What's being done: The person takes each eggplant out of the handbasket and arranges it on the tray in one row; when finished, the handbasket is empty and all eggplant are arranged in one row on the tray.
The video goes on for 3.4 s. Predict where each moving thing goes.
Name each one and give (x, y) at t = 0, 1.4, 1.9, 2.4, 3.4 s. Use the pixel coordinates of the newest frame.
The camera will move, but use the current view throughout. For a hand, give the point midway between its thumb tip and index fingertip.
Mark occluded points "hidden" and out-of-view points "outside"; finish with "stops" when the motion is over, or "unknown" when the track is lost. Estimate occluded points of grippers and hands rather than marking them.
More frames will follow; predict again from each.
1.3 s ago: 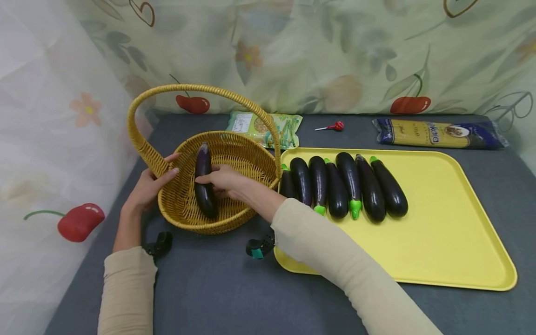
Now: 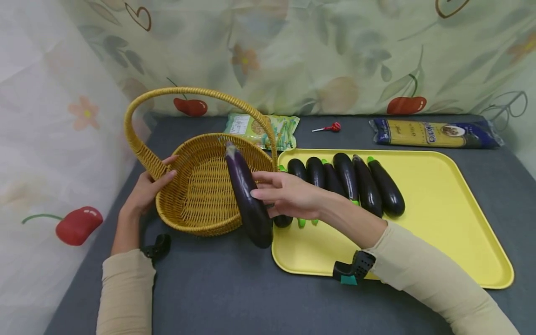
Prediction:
long dark purple eggplant with a pale stem: (248, 196) hidden (412, 186) (406, 186) (404, 190)

